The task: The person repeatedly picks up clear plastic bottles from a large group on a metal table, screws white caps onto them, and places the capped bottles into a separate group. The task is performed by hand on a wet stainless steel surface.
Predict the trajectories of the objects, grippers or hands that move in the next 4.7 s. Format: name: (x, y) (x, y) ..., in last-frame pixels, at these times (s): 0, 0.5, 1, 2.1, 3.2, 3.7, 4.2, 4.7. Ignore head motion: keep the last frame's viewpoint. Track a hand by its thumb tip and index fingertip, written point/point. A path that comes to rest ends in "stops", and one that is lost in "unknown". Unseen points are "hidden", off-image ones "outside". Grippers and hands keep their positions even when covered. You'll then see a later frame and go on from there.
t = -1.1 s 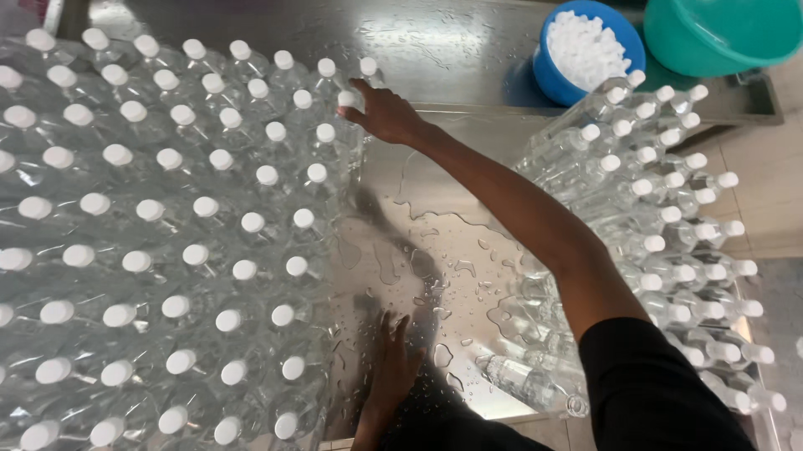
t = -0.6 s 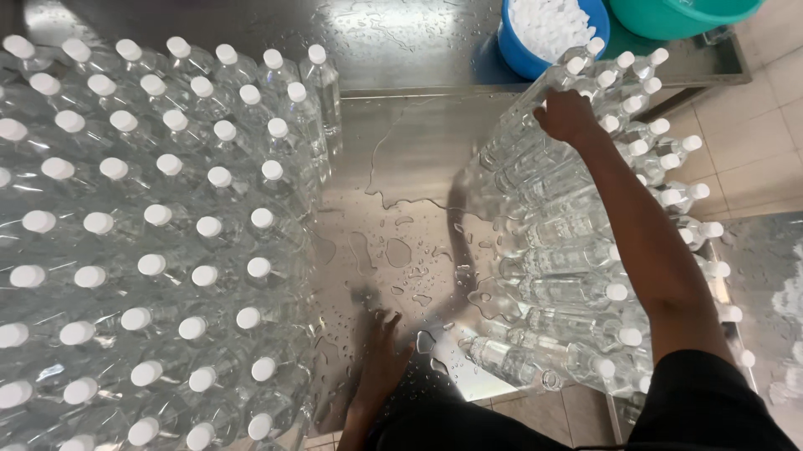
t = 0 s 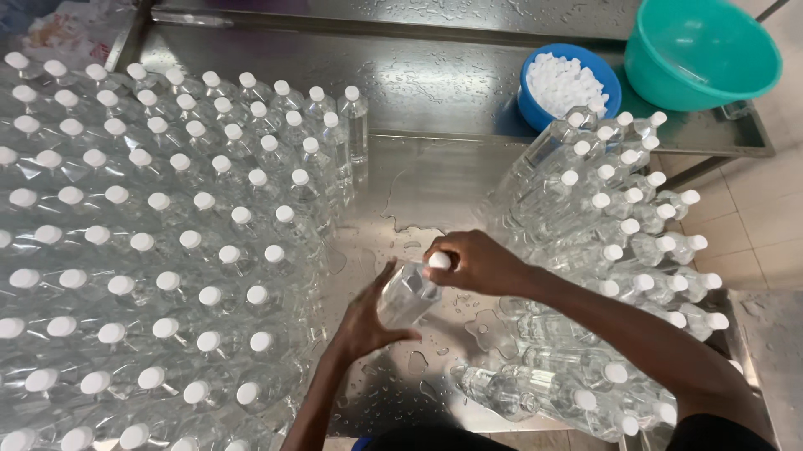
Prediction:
clear bottle with white cap: (409, 294) (424, 346) (440, 369) (427, 335) (348, 184) stops
clear bottle with white cap: (538, 208) (538, 208) (538, 208) (538, 208) (538, 208) (530, 214) (446, 293) (448, 338)
left hand: (428, 340)/(398, 260) (432, 384)/(426, 316) (435, 413)/(435, 334) (434, 369)/(420, 315) (392, 325)/(367, 289) (413, 344)/(399, 302) (447, 340)/(421, 259) (446, 383)/(442, 312)
right hand: (429, 276)/(431, 267) (461, 306)/(481, 304) (481, 335)/(506, 342) (466, 299)/(481, 302) (406, 154)/(414, 148) (546, 182)/(557, 184) (471, 265)/(478, 257) (491, 304)/(470, 305)

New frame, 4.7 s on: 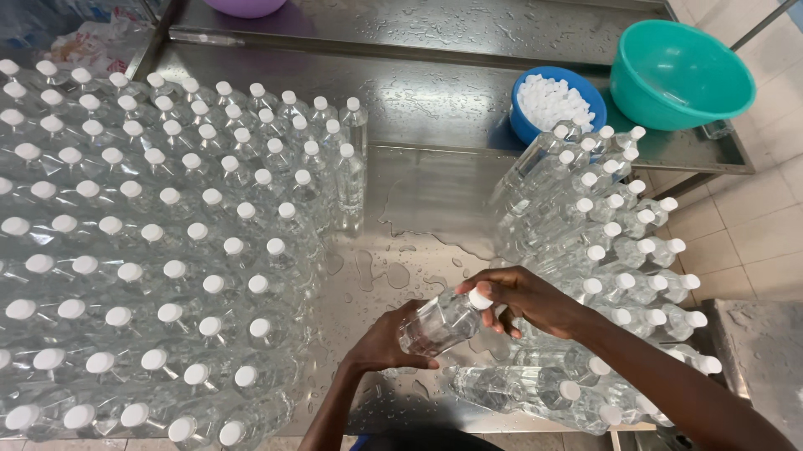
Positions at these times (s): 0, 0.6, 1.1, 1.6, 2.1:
clear bottle with white cap: (439, 324) (431, 331) (435, 343) (431, 315) (432, 324)
left hand: (437, 366)/(435, 304) (426, 374)/(431, 311) (424, 385)/(426, 318) (417, 343)/(417, 296) (429, 354)/(413, 302)
right hand: (479, 289)/(460, 293) (484, 309)/(472, 286) (488, 329)/(502, 317) (469, 280)/(502, 317) (479, 302)/(494, 304)

